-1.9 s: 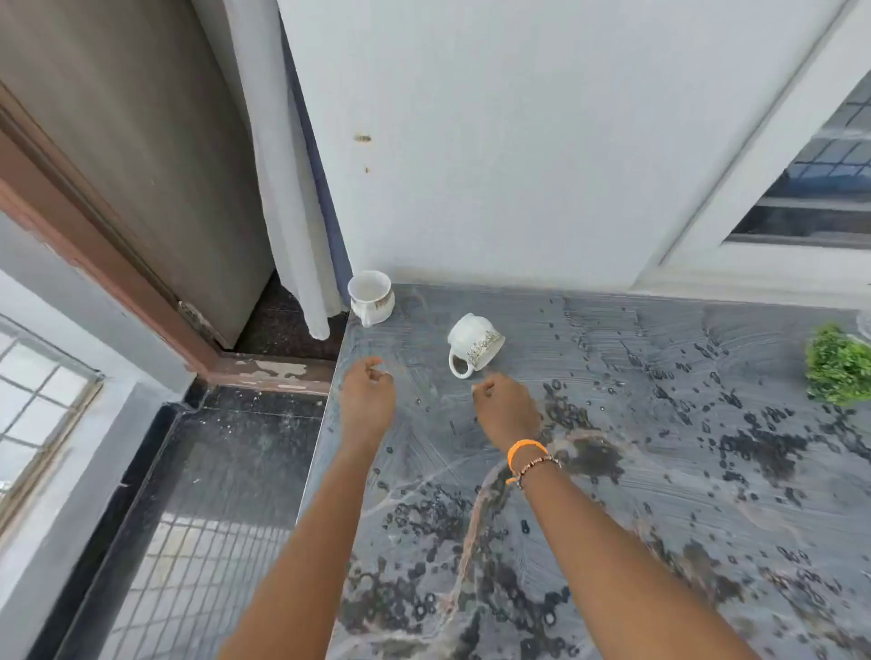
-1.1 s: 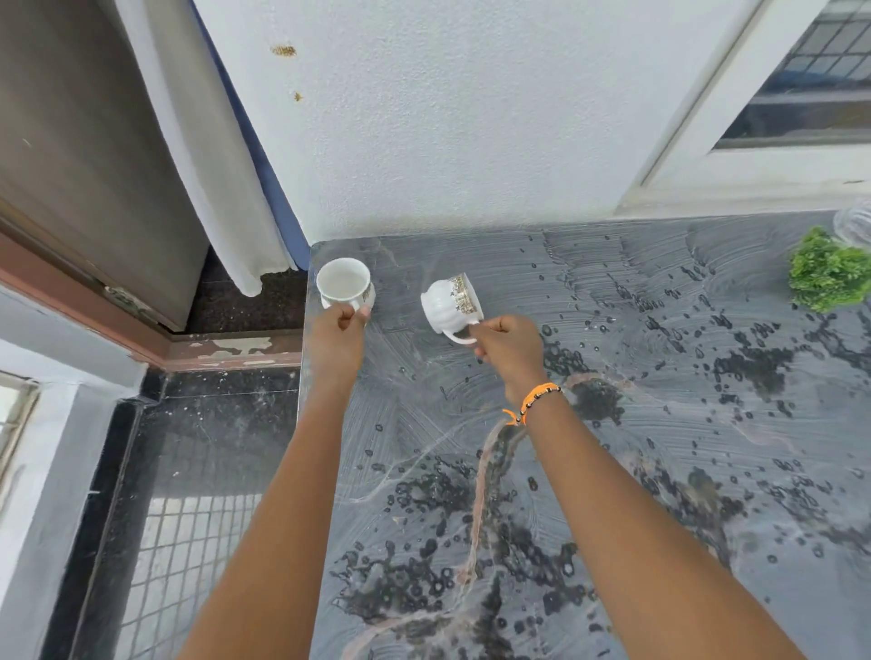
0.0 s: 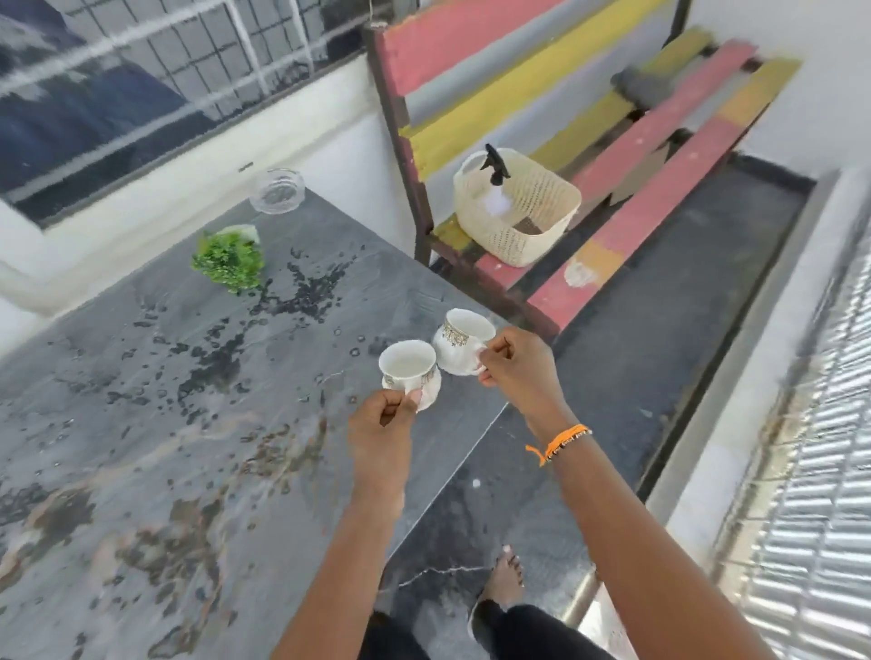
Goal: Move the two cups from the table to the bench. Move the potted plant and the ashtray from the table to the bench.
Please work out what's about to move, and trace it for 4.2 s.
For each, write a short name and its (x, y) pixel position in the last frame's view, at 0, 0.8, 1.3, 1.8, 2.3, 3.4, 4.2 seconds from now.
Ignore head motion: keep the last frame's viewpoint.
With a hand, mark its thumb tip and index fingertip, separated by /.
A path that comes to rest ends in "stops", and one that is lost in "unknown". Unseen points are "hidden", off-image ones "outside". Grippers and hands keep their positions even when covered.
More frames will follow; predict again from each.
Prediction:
white teacup with gold trim: (410, 373) (582, 256) (583, 265) (573, 273) (573, 283) stops
white teacup with gold trim: (463, 342) (624, 255) (603, 258) (591, 263) (591, 268) stops
left hand: (414, 392)/(415, 412) (584, 274)/(585, 279) (591, 287)/(595, 284) (586, 293)/(584, 296) (589, 301)/(583, 304) (404, 285)/(409, 272) (249, 261)/(217, 257)
right hand: (487, 354)/(487, 360) (643, 269)/(641, 272) (617, 274)/(622, 270) (606, 278)/(610, 278) (611, 281)/(606, 280) (420, 247)/(419, 254) (276, 228)/(246, 218)

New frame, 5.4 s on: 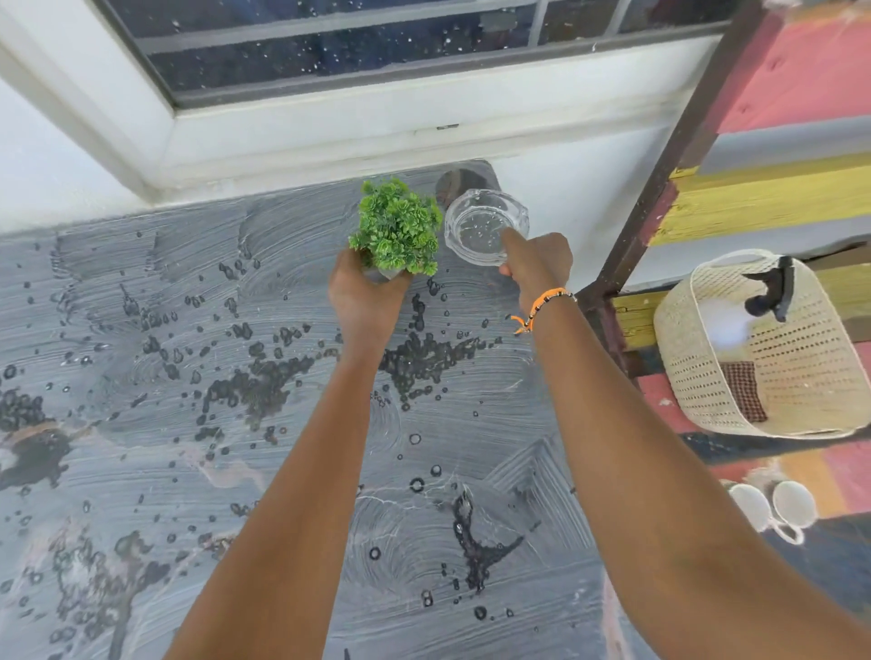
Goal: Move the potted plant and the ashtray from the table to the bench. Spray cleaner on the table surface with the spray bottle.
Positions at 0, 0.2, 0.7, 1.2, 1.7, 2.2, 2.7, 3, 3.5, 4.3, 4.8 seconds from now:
small green potted plant: (396, 229) (480, 262) (862, 455) outside outside outside stops
clear glass ashtray: (486, 226) (553, 273) (870, 452) outside outside outside outside stops
white spray bottle with black nozzle: (736, 317) (736, 317) (736, 317) (736, 317) (736, 317) (736, 317) (736, 317) (736, 317) (736, 317) (759, 327) (788, 469)
left hand: (415, 266)/(381, 251) (489, 305)/(457, 286) (840, 496)/(808, 441) outside outside/(860, 476) outside/(860, 480) (858, 506)/(827, 476) outside (821, 433)/(841, 422) (803, 404)/(814, 392) (779, 433)/(802, 422)
right hand: (508, 238)/(516, 258) (574, 287)/(579, 313) outside outside outside outside outside outside (852, 403)/(843, 400) (791, 319)/(788, 311) (820, 429)/(823, 421)

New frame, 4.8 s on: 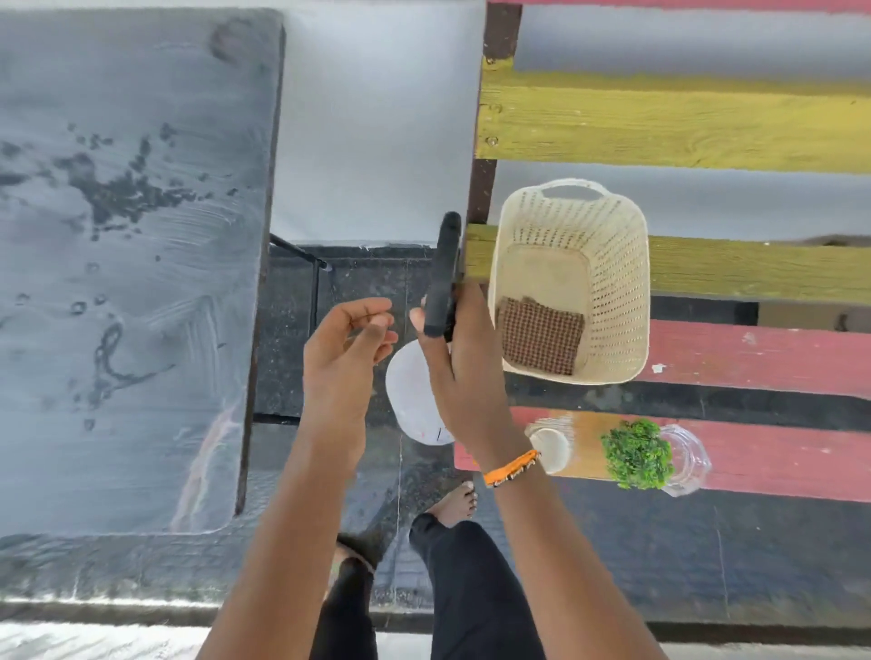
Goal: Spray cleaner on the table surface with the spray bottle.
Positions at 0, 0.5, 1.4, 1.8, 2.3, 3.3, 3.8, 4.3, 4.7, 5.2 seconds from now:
white spray bottle with black nozzle: (425, 370) outside outside outside outside outside outside outside outside outside
left hand: (382, 319)/(392, 306) outside outside outside outside outside outside outside outside outside
right hand: (421, 321)/(429, 315) outside outside outside outside outside outside outside outside outside

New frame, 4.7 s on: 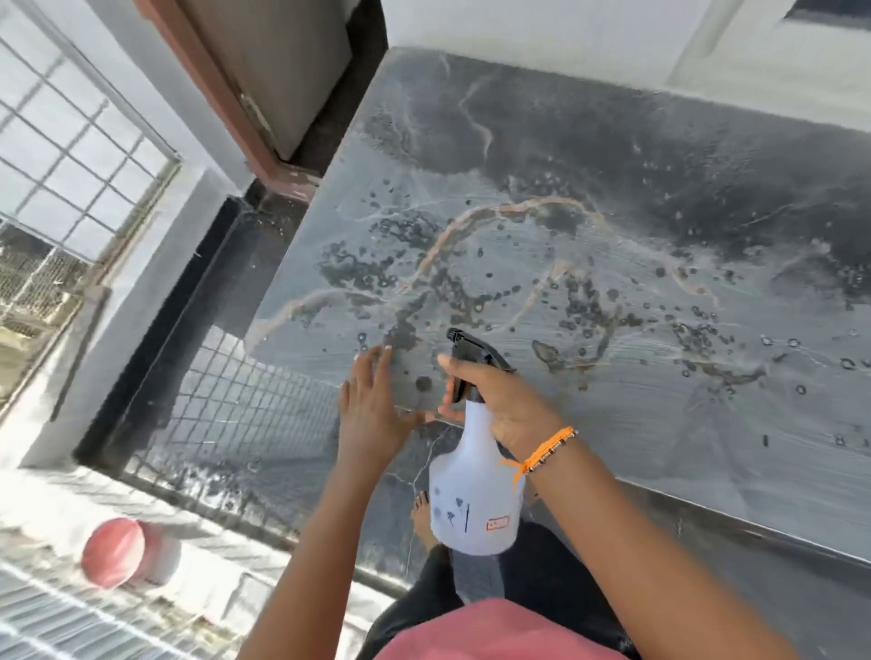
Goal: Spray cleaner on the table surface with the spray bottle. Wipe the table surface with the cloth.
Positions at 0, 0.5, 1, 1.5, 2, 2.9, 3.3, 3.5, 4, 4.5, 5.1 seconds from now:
white spray bottle with black nozzle: (475, 472) (524, 518) (583, 560) (709, 610) outside outside outside outside outside stops
left hand: (428, 408)/(386, 346) (510, 450)/(523, 377) (555, 470)/(581, 397) (644, 497)/(684, 437) (826, 567)/(862, 516) outside outside outside outside outside outside
right hand: (434, 358)/(441, 384) (522, 399)/(518, 415) (622, 470)/(624, 463) (770, 527)/(762, 524) outside outside outside outside outside outside outside

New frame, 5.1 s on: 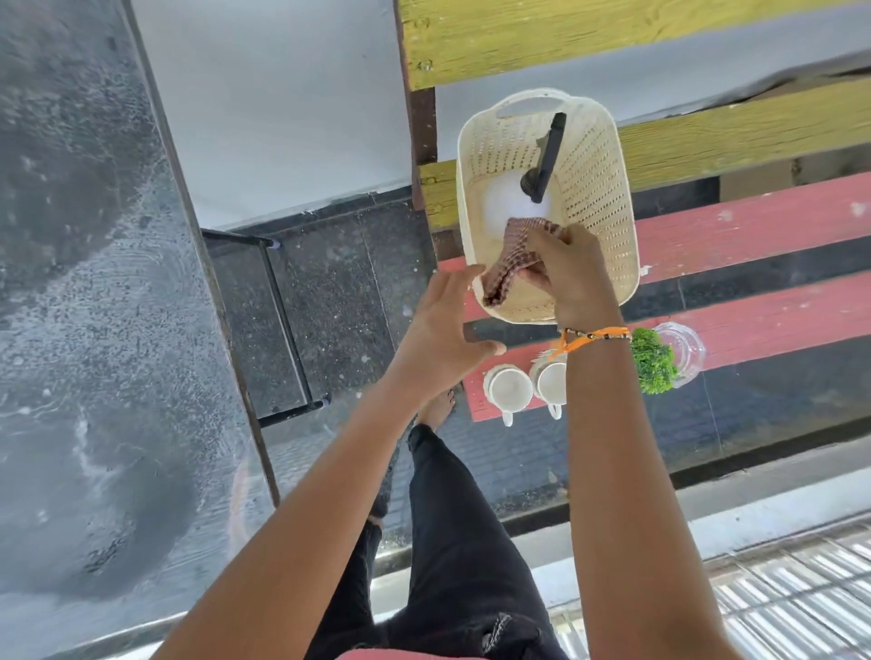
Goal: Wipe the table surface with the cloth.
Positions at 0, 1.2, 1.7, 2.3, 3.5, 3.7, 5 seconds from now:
red checkered cloth: (514, 256) outside outside outside outside outside outside
left hand: (503, 344)/(486, 268) outside outside outside outside outside outside
right hand: (523, 231)/(537, 243) outside outside outside outside outside outside

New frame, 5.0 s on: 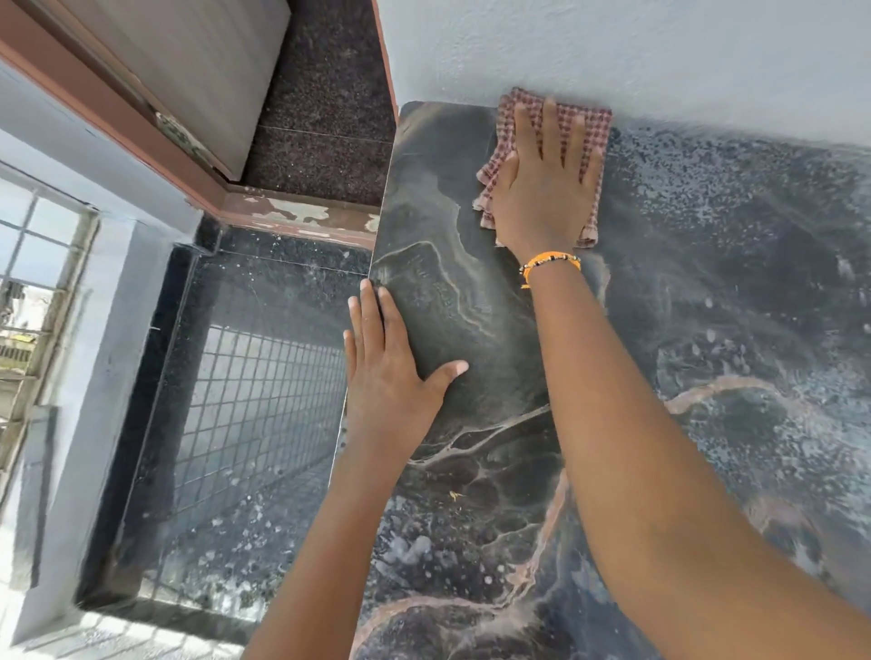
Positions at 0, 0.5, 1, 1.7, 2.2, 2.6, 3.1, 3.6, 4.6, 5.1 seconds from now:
red checkered cloth: (547, 166) (542, 241) (597, 190) (587, 267) (797, 211) (786, 315) (593, 354) (699, 428) (767, 513) (796, 454)
left hand: (464, 352)/(378, 281) (471, 357)/(382, 279) (565, 400)/(490, 296) (559, 411)/(498, 301) (623, 457)/(580, 330) (634, 463)/(584, 334) (540, 513)/(483, 389) (503, 523)/(420, 408) (564, 575)/(539, 453) (709, 581)/(686, 456)
right hand: (519, 160)/(526, 108) (494, 233)/(518, 175) (560, 184)/(558, 133) (533, 272)/(545, 209) (755, 199)/(776, 144) (737, 298)/(771, 244) (550, 381)/(542, 316) (644, 397)/(700, 356) (724, 494)/(781, 454) (737, 458)/(764, 398)

